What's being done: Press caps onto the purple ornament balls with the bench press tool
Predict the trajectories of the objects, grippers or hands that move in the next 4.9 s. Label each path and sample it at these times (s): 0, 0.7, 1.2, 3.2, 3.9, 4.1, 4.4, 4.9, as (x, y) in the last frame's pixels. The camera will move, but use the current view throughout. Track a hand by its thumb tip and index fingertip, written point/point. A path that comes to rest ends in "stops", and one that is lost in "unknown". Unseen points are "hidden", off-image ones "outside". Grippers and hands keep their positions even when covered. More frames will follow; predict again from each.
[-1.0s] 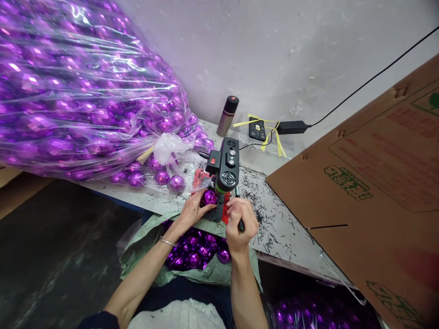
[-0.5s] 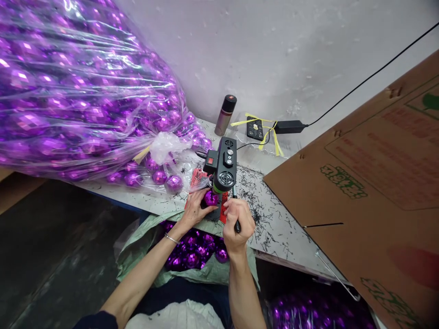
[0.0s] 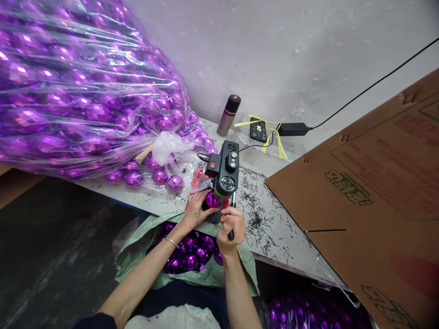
purple ornament ball: hidden hidden hidden hidden (191, 192) (191, 192) (193, 193) (205, 197)

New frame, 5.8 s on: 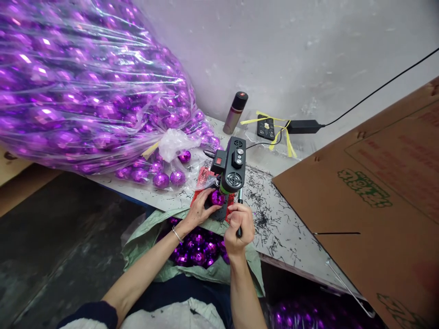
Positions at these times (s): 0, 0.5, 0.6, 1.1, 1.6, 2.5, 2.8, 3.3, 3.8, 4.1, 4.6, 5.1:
black press lever handle: (239, 232) (235, 232) (234, 232) (231, 230) (243, 229) (244, 228) (251, 224) (248, 227) (236, 232) (235, 232) (234, 231) (252, 221)
purple ornament ball: (217, 198) (217, 197) (218, 197) (218, 197) (204, 227) hidden hidden hidden hidden hidden hidden hidden
purple ornament ball: (185, 156) (185, 156) (185, 156) (185, 156) (185, 156) (188, 185) (200, 195) (215, 196) (217, 198) (218, 198) (218, 197) (213, 201)
left hand: (219, 205)/(216, 189) (219, 205)/(215, 190) (219, 205)/(215, 190) (219, 204)/(216, 189) (206, 227)/(201, 202) (192, 189)/(188, 175) (204, 197)/(200, 185) (217, 204)/(214, 189) (220, 206)/(214, 190) (220, 206)/(215, 190) (220, 205)/(215, 190) (215, 210)/(211, 194)
right hand: (236, 214)/(226, 220) (233, 218)/(224, 219) (234, 218)/(224, 220) (234, 217)/(224, 222) (240, 209)/(229, 220) (240, 208)/(229, 218) (244, 202)/(234, 213) (243, 205)/(233, 214) (235, 215)/(225, 219) (234, 217)/(225, 219) (233, 217)/(224, 220) (246, 201)/(236, 215)

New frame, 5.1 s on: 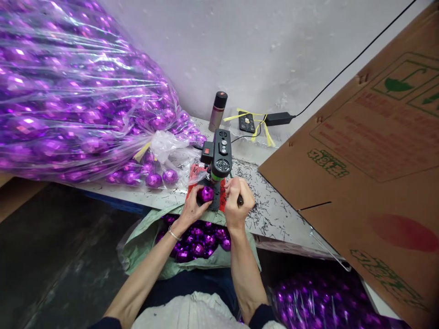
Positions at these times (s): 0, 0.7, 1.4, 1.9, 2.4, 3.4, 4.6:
black press lever handle: (240, 199) (231, 209) (230, 210) (231, 212) (229, 212) (240, 202) (229, 214)
purple ornament ball: (170, 177) (170, 177) (170, 177) hidden hidden (204, 188) (211, 190)
left hand: (209, 202)/(205, 188) (172, 166)/(170, 169) (170, 152)/(166, 157) (175, 156)/(174, 148) unknown
right hand: (234, 184)/(226, 197) (228, 194)/(220, 204) (227, 196)/(220, 205) (227, 197)/(219, 204) (226, 198)/(218, 204) (232, 185)/(225, 195) (226, 201)/(218, 204)

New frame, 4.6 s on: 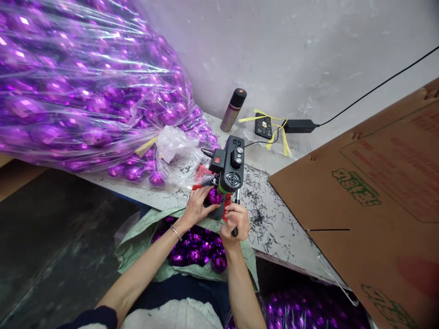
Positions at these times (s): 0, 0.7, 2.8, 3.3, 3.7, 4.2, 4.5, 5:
black press lever handle: (235, 231) (233, 229) (235, 231) (250, 223) (248, 225) (246, 227) (243, 228) (234, 231)
purple ornament ball: hidden hidden (203, 149) (199, 188) (212, 198) (217, 197) stops
left hand: (219, 204)/(214, 188) (219, 204)/(215, 187) (202, 157)/(203, 143) (199, 185)/(199, 181) (214, 204)/(208, 187) (217, 203)/(214, 187) stops
right hand: (233, 215)/(223, 217) (234, 216)/(223, 219) (233, 215)/(223, 220) (244, 201)/(234, 212) (242, 203)/(232, 213) (241, 206)/(230, 214) (238, 209)/(228, 216) (234, 215)/(223, 218)

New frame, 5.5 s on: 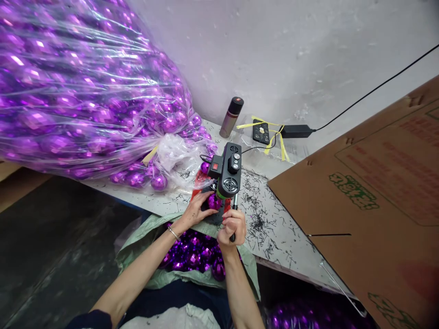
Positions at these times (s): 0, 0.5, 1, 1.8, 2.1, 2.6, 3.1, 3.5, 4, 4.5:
black press lever handle: (233, 237) (236, 235) (238, 234) (243, 231) (243, 233) (241, 233) (249, 227) (247, 229) (245, 231) (233, 236)
purple ornament ball: (215, 202) (215, 204) (206, 242) hidden hidden hidden hidden hidden hidden hidden
purple ornament ball: (205, 167) (205, 167) (205, 167) (196, 199) (197, 204) (193, 201) (194, 198) (208, 200) (215, 201) (215, 201)
left hand: (217, 210)/(214, 192) (217, 208)/(214, 191) (199, 191)/(200, 181) (200, 204)/(197, 188) (199, 207)/(196, 193) (194, 201)/(193, 192) (197, 198)/(192, 187) (212, 203)/(207, 190) (217, 207)/(214, 192) (218, 207)/(214, 193)
right hand: (232, 222)/(222, 225) (235, 216)/(225, 224) (236, 215)/(225, 225) (238, 211)/(229, 222) (238, 212)/(229, 222) (237, 213)/(227, 223) (242, 204)/(233, 216) (241, 207)/(231, 218) (239, 210)/(230, 219) (232, 221)/(222, 223)

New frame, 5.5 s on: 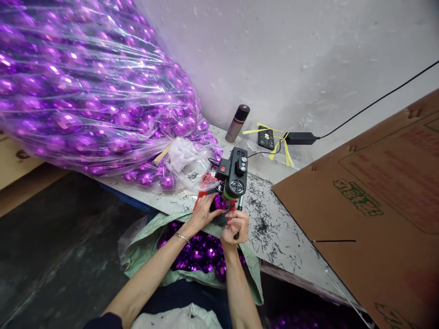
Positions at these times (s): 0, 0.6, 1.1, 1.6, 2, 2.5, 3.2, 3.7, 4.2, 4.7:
black press lever handle: (236, 234) (243, 235) (241, 235) (241, 235) (245, 233) (250, 231) (249, 232) (238, 237) stops
purple ornament ball: (221, 202) (194, 232) hidden hidden hidden hidden hidden hidden hidden hidden
purple ornament ball: hidden hidden hidden (203, 164) (202, 185) (213, 197) (219, 203) stops
left hand: (223, 210)/(219, 195) (206, 208)/(202, 189) unknown
right hand: (238, 222)/(227, 226) (240, 218)/(231, 226) (241, 218)/(230, 227) (240, 218)/(230, 226) (242, 215)/(232, 224) (245, 211)/(235, 220) (245, 213)/(235, 221) (237, 222)/(227, 223) stops

